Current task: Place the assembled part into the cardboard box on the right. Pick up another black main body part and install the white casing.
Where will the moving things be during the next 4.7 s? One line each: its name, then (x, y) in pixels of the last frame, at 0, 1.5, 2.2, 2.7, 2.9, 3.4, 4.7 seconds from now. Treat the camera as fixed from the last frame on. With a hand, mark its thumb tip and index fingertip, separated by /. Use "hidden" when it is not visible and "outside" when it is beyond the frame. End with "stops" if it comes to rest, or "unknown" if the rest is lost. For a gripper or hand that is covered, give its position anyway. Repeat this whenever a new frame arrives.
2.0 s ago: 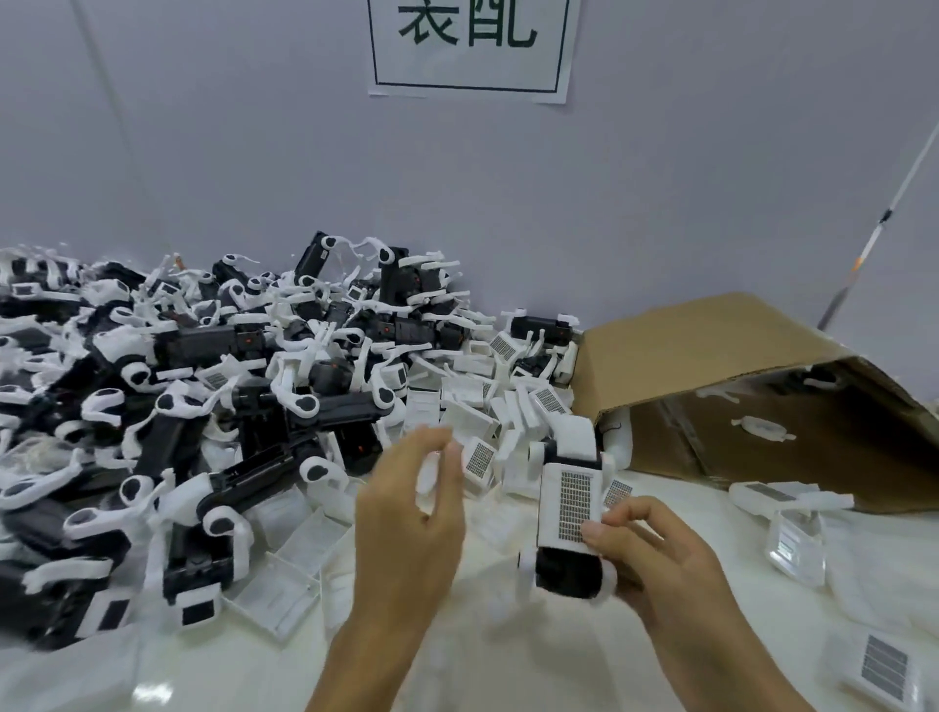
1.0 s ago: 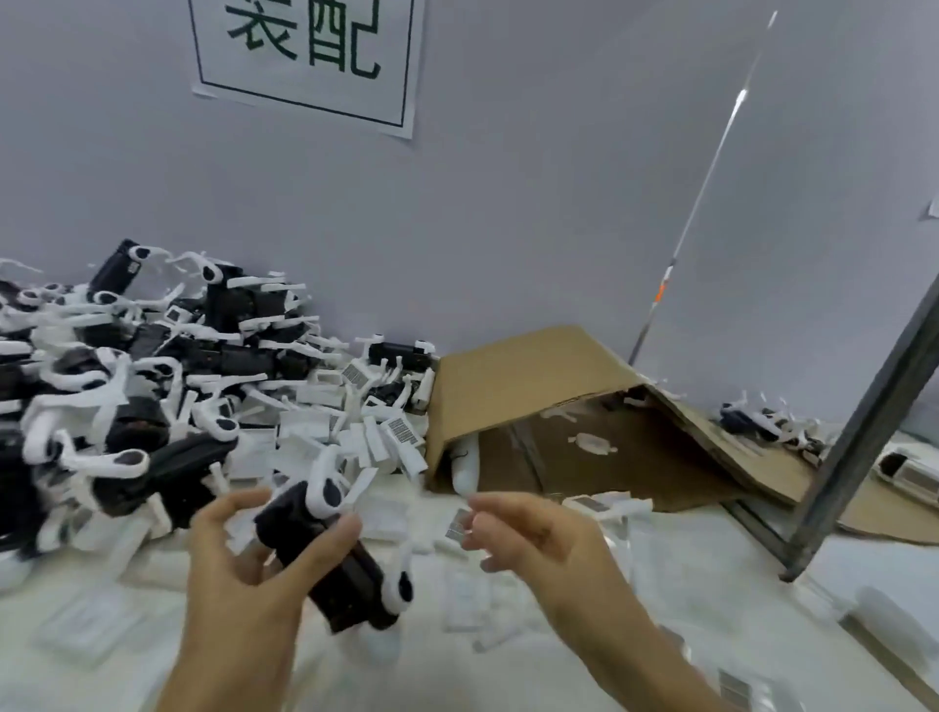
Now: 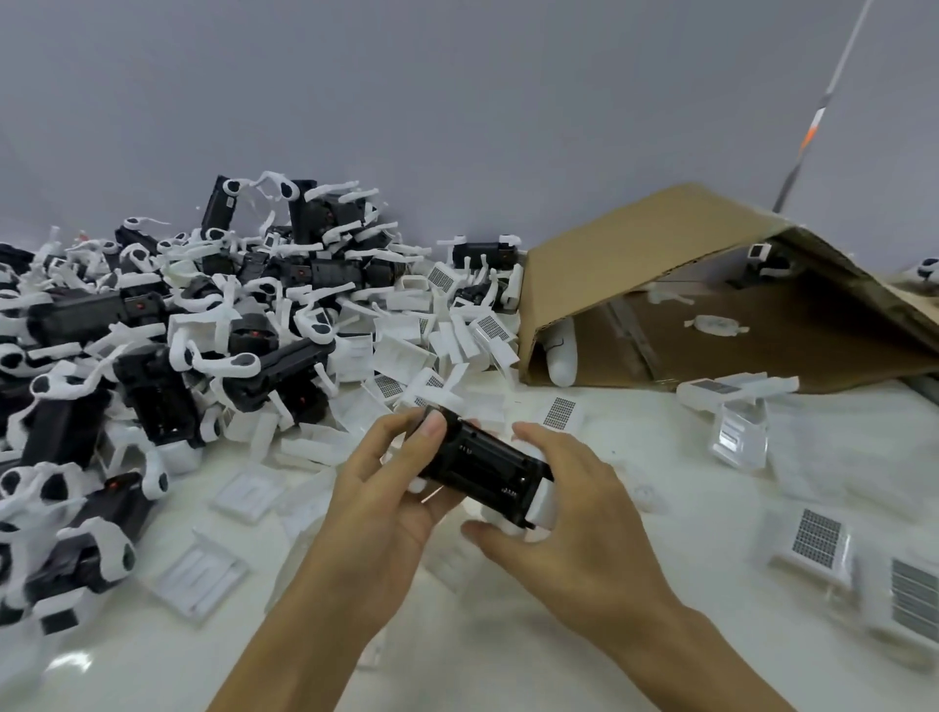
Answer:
black and white robot dog body: (484, 467) (480, 436) (474, 439) (473, 438) (478, 444) (473, 442) (458, 438)
left hand: (440, 420)/(445, 418) (443, 422)/(497, 421) (485, 451)/(473, 419) (479, 445)/(472, 405) (479, 453)/(474, 410) (478, 444)/(468, 409) (449, 426)/(483, 420)
right hand: (460, 536)/(499, 421) (472, 532)/(504, 409) (494, 491)/(483, 451) (499, 500)/(481, 458) (506, 506)/(485, 458) (499, 494)/(482, 453) (442, 544)/(491, 437)

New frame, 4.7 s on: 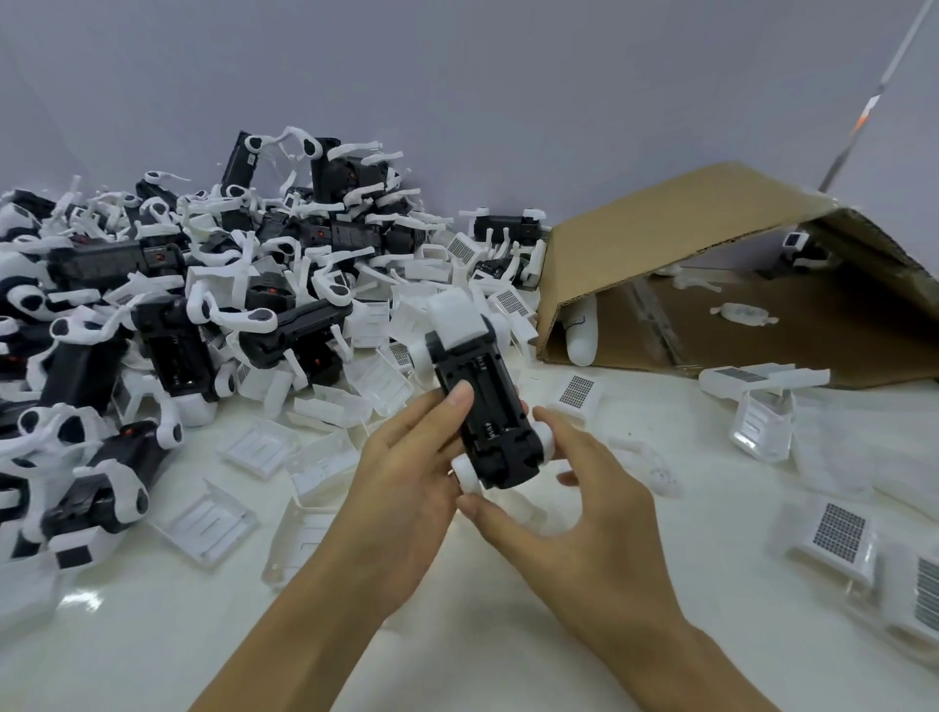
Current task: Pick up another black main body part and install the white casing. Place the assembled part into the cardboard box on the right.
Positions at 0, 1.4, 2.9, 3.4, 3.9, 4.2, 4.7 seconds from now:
black and white robot dog body: (481, 399) (497, 426) (475, 424) (838, 182) hidden hidden hidden
black and white robot dog body: (293, 332) (293, 332) (293, 332) (347, 326) (417, 318) (542, 382) (487, 410)
white casing with grid pattern: hidden (537, 430) (477, 418) (858, 116) hidden hidden hidden
left hand: (470, 390)/(503, 389) (484, 417)/(520, 388) (437, 365)/(473, 395) unknown
right hand: (455, 509)/(510, 406) (529, 434)/(533, 407) (458, 476)/(505, 411) (871, 155)/(877, 153) (532, 339)/(541, 333) (461, 455)/(544, 365) (465, 490)/(507, 412)

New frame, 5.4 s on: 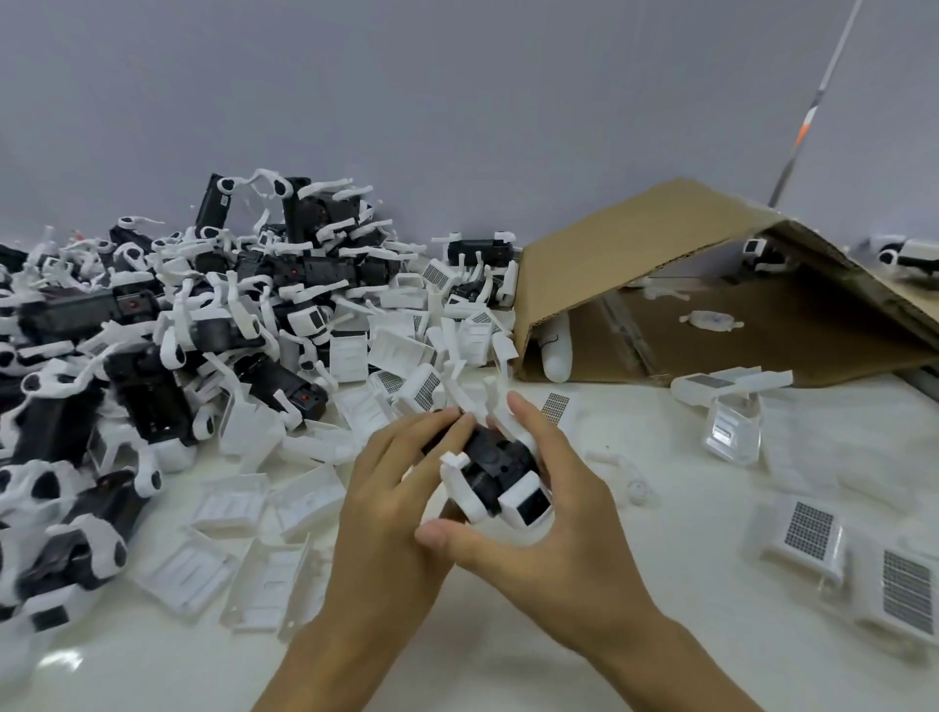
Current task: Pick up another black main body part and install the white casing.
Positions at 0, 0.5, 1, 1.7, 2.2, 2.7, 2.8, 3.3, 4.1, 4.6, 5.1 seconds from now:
black and white robot dog body: (491, 467) (502, 467) (410, 413) (428, 446) (428, 445) (413, 432) (421, 444) (518, 428) (478, 439) (468, 449) (487, 469)
white casing with grid pattern: hidden hidden hidden hidden hidden hidden hidden hidden (441, 442) (448, 443) (480, 477)
left hand: (469, 472)/(465, 414) (496, 505)/(483, 415) (401, 412)/(439, 397) (408, 433)/(472, 419) (400, 431)/(467, 422) (420, 416)/(433, 411) (475, 439)/(415, 422) (310, 472)/(322, 438) (428, 425)/(444, 389) (472, 447)/(451, 386) (491, 472)/(474, 397)
right hand: (428, 548)/(495, 389) (465, 495)/(505, 421) (531, 445)/(513, 393) (427, 535)/(440, 506) (427, 535)/(436, 503) (542, 439)/(491, 422) (531, 425)/(484, 426) (530, 436)/(498, 451) (475, 471)/(463, 441) (468, 480)/(465, 445) (503, 441)/(471, 435)

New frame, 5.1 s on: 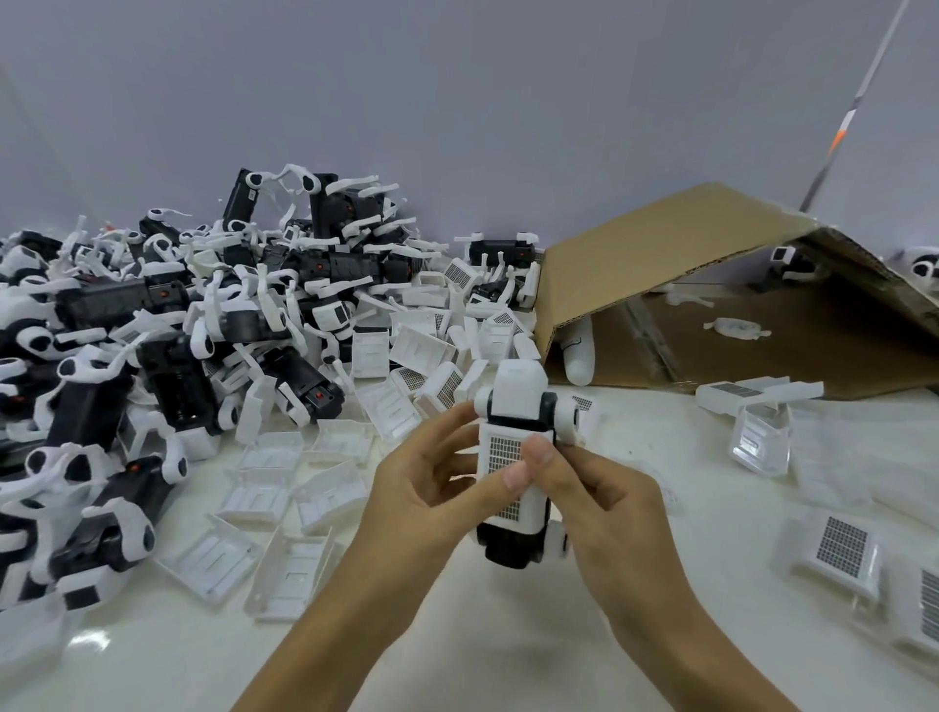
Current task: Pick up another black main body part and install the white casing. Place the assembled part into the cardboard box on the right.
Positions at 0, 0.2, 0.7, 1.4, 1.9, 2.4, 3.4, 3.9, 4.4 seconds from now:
black and white robot dog body: (518, 470) (526, 469) (508, 459) (524, 462) (846, 133) hidden hidden hidden hidden
black and white robot dog body: (302, 383) (302, 383) (302, 383) (327, 390) (373, 351) (479, 346) (466, 412) (519, 474) (472, 428)
white casing with grid pattern: (511, 477) (524, 477) (508, 467) (528, 447) (865, 102) hidden hidden hidden hidden
left hand: (522, 472)/(504, 397) (519, 469)/(527, 434) (516, 449)/(522, 433) (347, 408)/(312, 402) (393, 402)/(339, 393) (528, 467)/(524, 480) (477, 437)/(491, 411) (512, 509)/(525, 438) (507, 468)/(454, 404)
right hand: (535, 442)/(502, 434) (549, 432)/(509, 429) (516, 450)/(493, 433) (498, 464)/(508, 478) (848, 66)/(818, 136) (503, 422)/(482, 416) (458, 532)/(479, 421) (486, 516)/(521, 417) (671, 425)/(575, 389)

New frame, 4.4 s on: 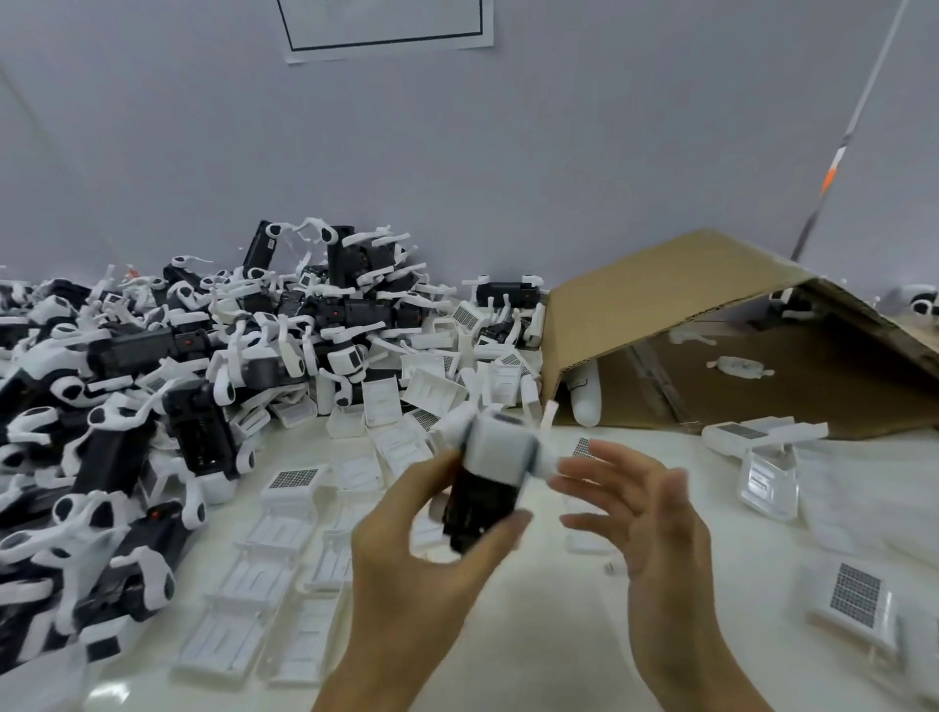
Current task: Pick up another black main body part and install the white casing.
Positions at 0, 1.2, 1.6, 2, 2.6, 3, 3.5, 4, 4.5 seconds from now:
black and white robot dog body: (489, 482) (472, 489) (473, 490) (463, 487) (533, 504) (530, 503) (533, 495) (535, 490) (542, 489)
white casing with grid pattern: (293, 486) (293, 486) (293, 486) (293, 486) (293, 486) (311, 466) (499, 501) (503, 487) (460, 472)
left hand: (521, 517)/(469, 453) (445, 473)/(512, 477) (442, 479)/(507, 476) (444, 472)/(518, 470) (404, 453)/(447, 472) (313, 487)/(316, 444) (538, 531)/(502, 469) (484, 534)/(521, 453) (503, 513)/(412, 440)
right hand: (676, 482)/(584, 437) (468, 580)/(485, 556) (471, 585)/(481, 528) (470, 587)/(478, 560) (554, 500)/(530, 477) (537, 498)/(527, 477) (542, 502)/(519, 463) (547, 507)/(530, 467) (556, 492)/(533, 464)

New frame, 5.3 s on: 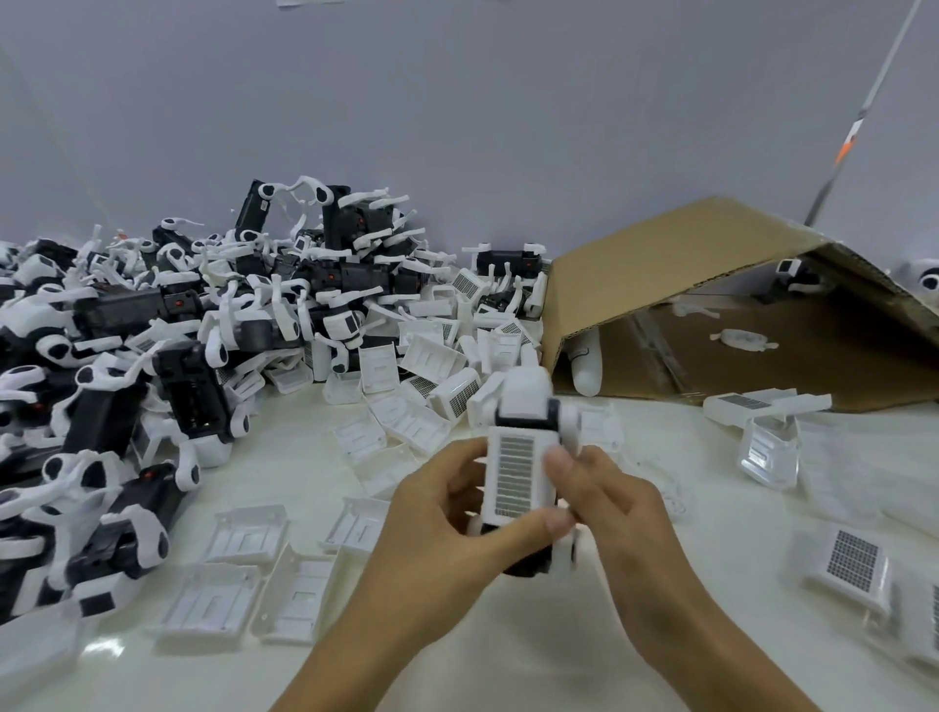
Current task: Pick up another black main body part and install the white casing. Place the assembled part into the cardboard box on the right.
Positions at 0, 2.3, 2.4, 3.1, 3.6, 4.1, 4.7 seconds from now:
black and white robot dog body: (524, 473) outside outside hidden hidden hidden hidden
black and white robot dog body: (194, 393) hidden hidden (515, 446) (510, 447) (559, 481) (510, 452)
white casing with grid pattern: (518, 477) outside hidden hidden hidden hidden hidden
right hand: (549, 453)/(510, 448) outside outside/(899, 213) (553, 493)/(558, 441) (568, 436)/(508, 536) (517, 533)/(562, 431) (576, 495)/(572, 397)

